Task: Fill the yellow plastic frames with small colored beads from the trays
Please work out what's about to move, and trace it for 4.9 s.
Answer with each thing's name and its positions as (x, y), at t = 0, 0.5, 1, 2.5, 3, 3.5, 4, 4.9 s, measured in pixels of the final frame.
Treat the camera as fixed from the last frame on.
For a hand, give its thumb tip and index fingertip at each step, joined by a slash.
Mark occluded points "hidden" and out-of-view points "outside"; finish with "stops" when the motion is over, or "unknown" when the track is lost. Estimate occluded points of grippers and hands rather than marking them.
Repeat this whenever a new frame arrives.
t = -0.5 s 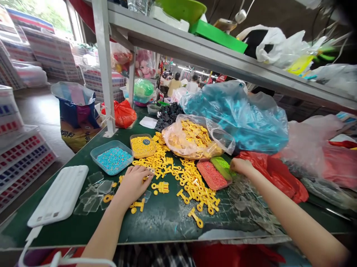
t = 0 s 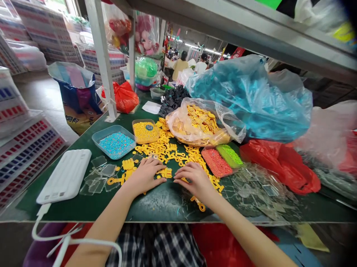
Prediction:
right hand: (174, 180)/(174, 179) (168, 178)/(166, 177) (170, 177)/(166, 174) (174, 159)/(174, 160) (174, 167)/(174, 168) (168, 176)/(168, 177) (169, 177)/(165, 176) (241, 144)/(241, 151)

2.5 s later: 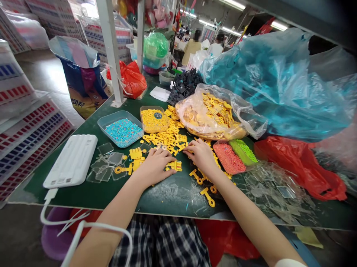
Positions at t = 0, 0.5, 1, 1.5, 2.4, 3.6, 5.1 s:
left hand: (176, 171)/(176, 161) (176, 170)/(176, 161) (176, 169)/(176, 162) (176, 168)/(176, 161) (176, 168)/(176, 160) (176, 165)/(174, 166) (178, 164)/(174, 167)
right hand: (184, 151)/(183, 151) (184, 159)/(184, 161) (177, 169)/(177, 170) (178, 170)/(174, 168) (262, 140)/(260, 147) (180, 171)/(179, 171) (180, 169)/(178, 169)

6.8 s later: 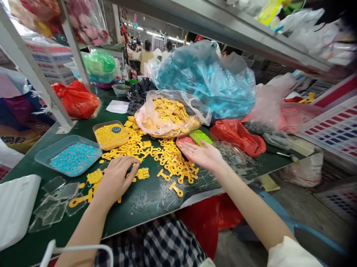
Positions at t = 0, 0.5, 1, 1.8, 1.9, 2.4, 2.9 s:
clear plastic cover: hidden hidden (202, 159) (148, 163) (143, 171) (144, 172) (145, 173)
left hand: (138, 166)/(139, 164) (140, 168)/(137, 169) (144, 170)/(141, 171) (145, 174)/(144, 165) (144, 176)/(143, 168) (145, 177)/(146, 169) (145, 178)/(146, 169)
right hand: (197, 142)/(182, 143) (212, 160)/(211, 159) (202, 157)/(200, 157) (144, 168)/(144, 163) (146, 169)/(145, 161) (148, 178)/(144, 168) (148, 178)/(145, 169)

